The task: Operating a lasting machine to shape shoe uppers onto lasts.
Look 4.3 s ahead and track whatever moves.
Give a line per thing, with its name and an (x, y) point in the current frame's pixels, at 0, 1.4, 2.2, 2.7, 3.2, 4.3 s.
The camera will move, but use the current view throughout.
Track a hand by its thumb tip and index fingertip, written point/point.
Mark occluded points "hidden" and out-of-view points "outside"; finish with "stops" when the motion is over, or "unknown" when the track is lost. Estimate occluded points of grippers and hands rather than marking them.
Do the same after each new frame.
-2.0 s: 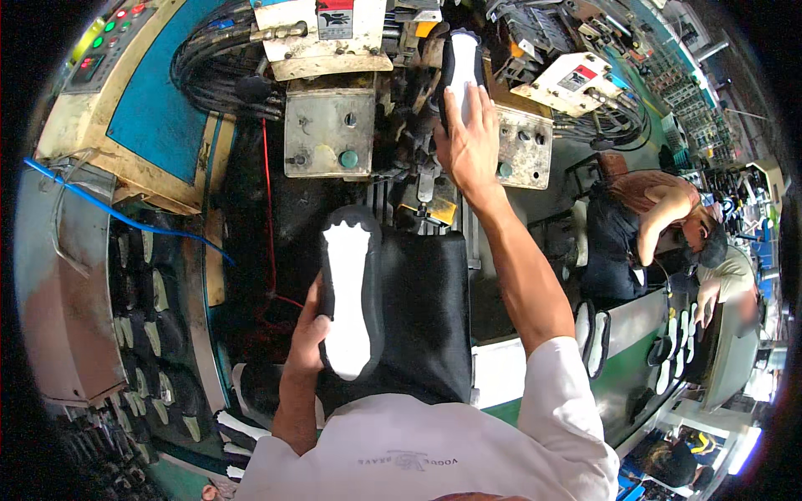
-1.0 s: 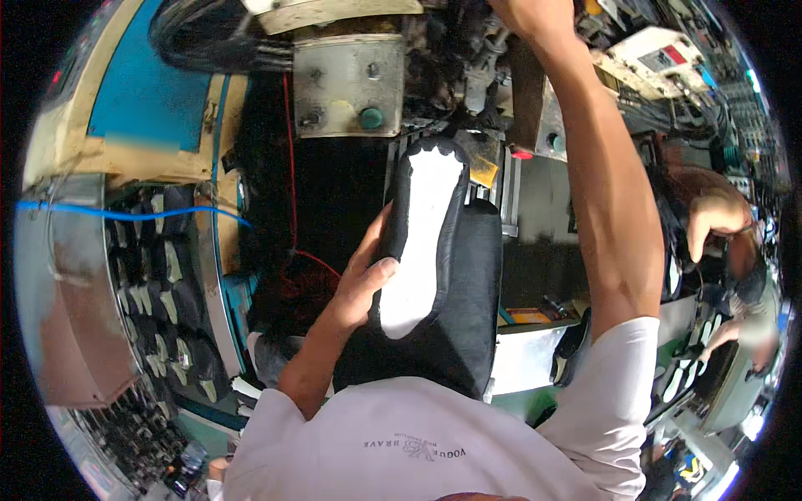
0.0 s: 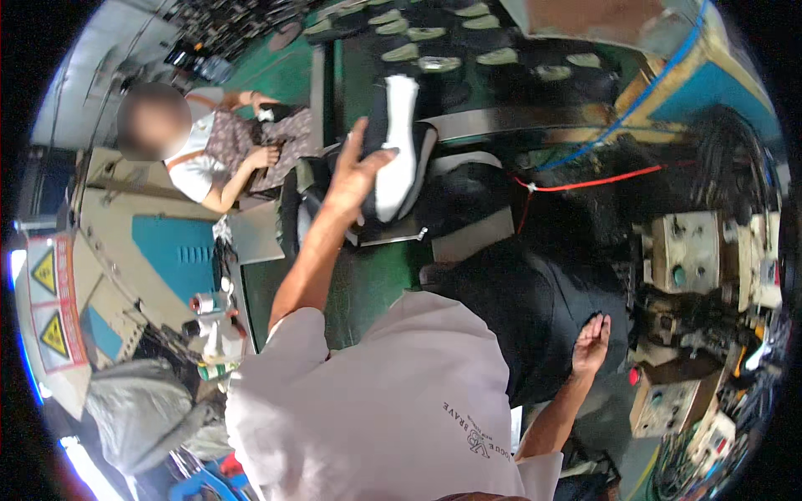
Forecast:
black shoe upper on last with white insole: hidden (399, 459) (399, 446) (534, 414) (568, 382) (583, 327)
left hand: (394, 157)/(369, 124) (612, 357)/(613, 362) (527, 441)/(527, 447) (585, 433)/(589, 436) (577, 405)/(606, 412) (620, 299)/(611, 294)
right hand: (608, 330)/(606, 314) (422, 476)/(422, 478) (397, 462)/(400, 450) (521, 430)/(528, 408) (536, 373)/(575, 408) (542, 362)/(577, 343)

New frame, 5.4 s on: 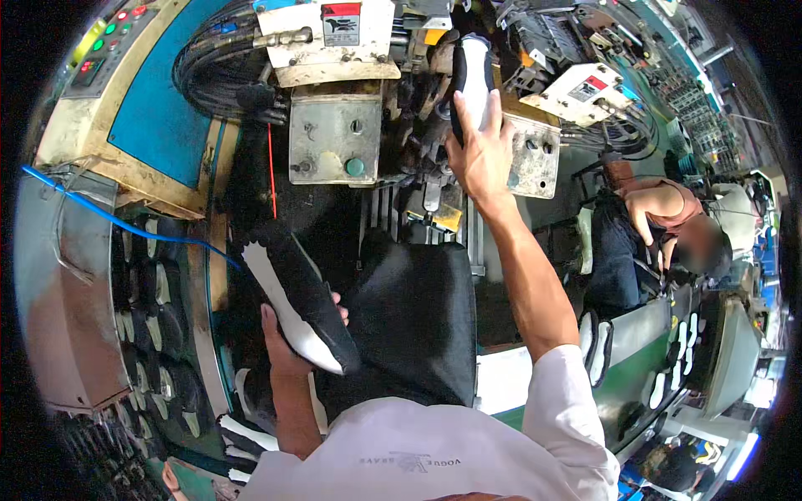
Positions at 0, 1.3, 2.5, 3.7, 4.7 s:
black shoe upper on last with white insole: (298, 301) (355, 293) outside hidden hidden
black shoe upper on last with white insole: (474, 88) (479, 17) (468, 92) stops
black shoe upper on last with white insole: hidden hidden hidden (523, 459) (514, 394)
left hand: (257, 302)/(320, 280) (333, 302)/(335, 280) outside (439, 351)/(450, 346) (531, 340)/(536, 337)
right hand: (457, 137)/(462, 96) (460, 56)/(469, 22) (428, 246)/(423, 228) (515, 477)/(533, 478) (496, 420)/(517, 399)

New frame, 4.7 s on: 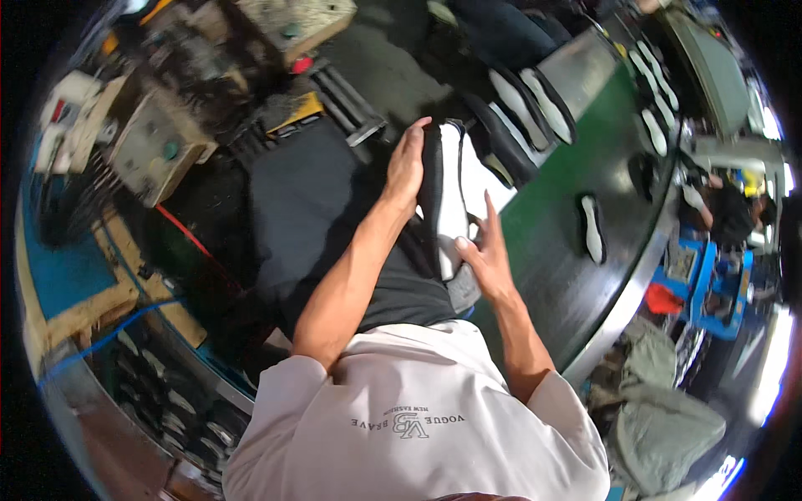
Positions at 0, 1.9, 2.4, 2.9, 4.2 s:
black shoe upper on last with white insole: (145, 43) (145, 43) (161, 35) (198, 265) (227, 193)
black shoe upper on last with white insole: (447, 198) (302, 203) (259, 18) (191, 7) outside
left hand: (411, 130)/(427, 125) (258, 184)/(262, 193) (164, 33)/(177, 22) (181, 289)/(211, 248) (215, 200)/(236, 187)
right hand: (452, 242)/(472, 203) (345, 243)/(303, 223) (262, 66)/(222, 33) (184, 53)/(164, 28) (141, 16)/(131, 7)

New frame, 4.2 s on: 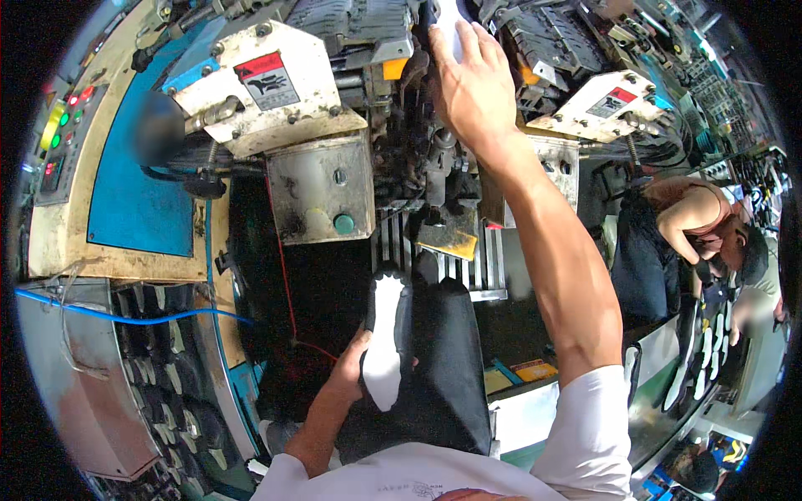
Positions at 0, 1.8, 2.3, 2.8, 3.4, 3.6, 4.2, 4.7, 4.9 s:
black shoe upper on last with white insole: (387, 341) outside hidden hidden hidden hidden hidden hidden hidden
black shoe upper on last with white insole: (449, 25) (465, 156) stops
black shoe upper on last with white insole: (580, 418) (580, 418) (580, 418) (583, 397) (520, 435) (472, 442) (449, 458) (447, 446) (446, 446)
left hand: (370, 334)/(391, 328) outside (230, 498)/(217, 491) (466, 404)/(477, 395) (519, 386)/(523, 363) (477, 396)/(470, 352) (415, 432)/(421, 393) (438, 443)/(447, 412) (423, 432)/(423, 371)
right hand: (442, 61)/(439, 29) (452, 292)/(448, 277) (466, 345)/(468, 329) (578, 383)/(604, 376) (500, 446)/(491, 432) (478, 443)/(486, 406) (443, 435)/(484, 398) (441, 418)/(472, 404) (441, 431)/(468, 389)

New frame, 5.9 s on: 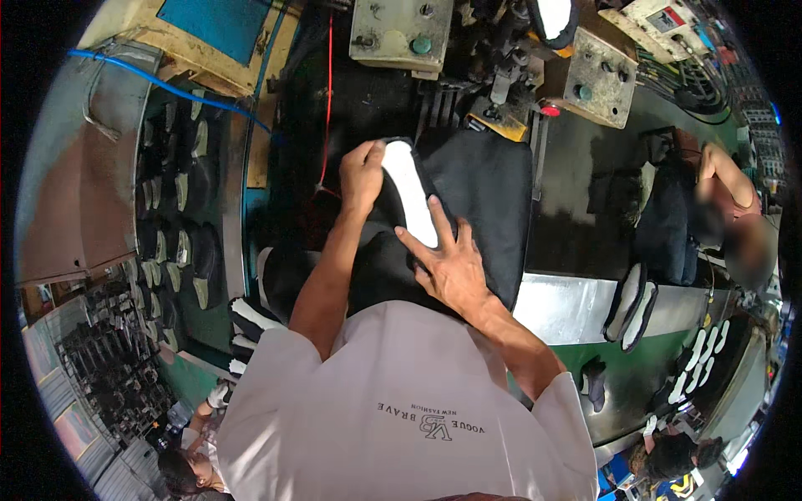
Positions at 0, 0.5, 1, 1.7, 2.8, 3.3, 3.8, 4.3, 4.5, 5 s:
black shoe upper on last with white insole: (553, 19) (553, 19) (553, 19) (372, 149) (433, 145) (351, 197) (246, 400) (311, 450) hidden hidden
black shoe upper on last with white insole: (409, 197) (420, 200) (588, 161) outside outside outside outside outside outside hidden
left hand: (382, 146)/(382, 145) (388, 146)/(396, 143) outside (337, 130)/(386, 126) (424, 123)/(439, 125) (325, 205)/(312, 193) (236, 407)/(226, 411) (310, 438)/(298, 442) (282, 449)/(266, 447) (429, 180)/(443, 162)
right hand: (425, 267)/(401, 232) (431, 268)/(407, 239) (541, 230)/(554, 191) (532, 29)/outside outside (524, 74)/(529, 56) (481, 124)/(483, 114) (486, 123)/(490, 111) (489, 146)/(489, 133) (586, 277)/(594, 268)

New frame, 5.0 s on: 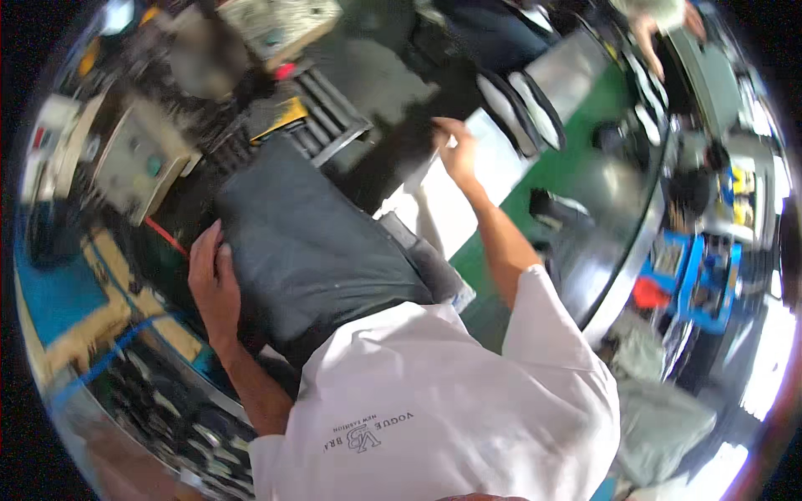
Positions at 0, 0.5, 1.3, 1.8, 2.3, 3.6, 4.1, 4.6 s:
black shoe upper on last with white insole: hidden hidden hidden hidden hidden (111, 104) (170, 304) (160, 251)
black shoe upper on last with white insole: hidden (529, 286) (440, 212) (277, 224) (269, 226) (168, 21) (157, 36) (137, 11)
left hand: (219, 253)/(214, 230) (292, 242)/(295, 226) (406, 170)/(405, 142) (270, 253)/(230, 191) (238, 235)/(228, 208) (135, 120)/(141, 103) (174, 310)/(203, 272) (184, 269)/(207, 252)
right hand: (443, 143)/(440, 129) (541, 332)/(561, 326) (439, 232)/(449, 207) (317, 247)/(296, 180) (312, 248)/(280, 189) (189, 68)/(153, 44) (171, 78)/(142, 56) (139, 36)/(127, 26)

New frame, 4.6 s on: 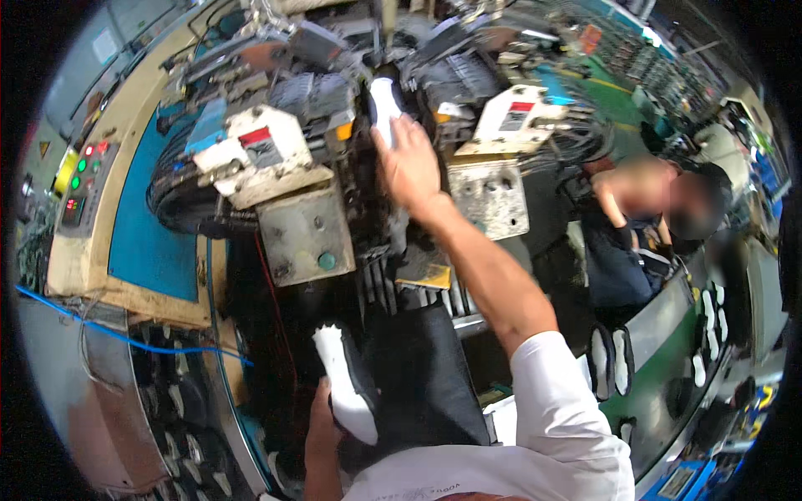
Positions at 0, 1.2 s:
black shoe upper on last with white insole: (346, 383) (280, 488)
black shoe upper on last with white insole: (387, 113) (392, 85)
left hand: (322, 379)/(342, 373) (270, 498)/(265, 486)
right hand: (386, 153)/(378, 127) (408, 303)/(410, 290)

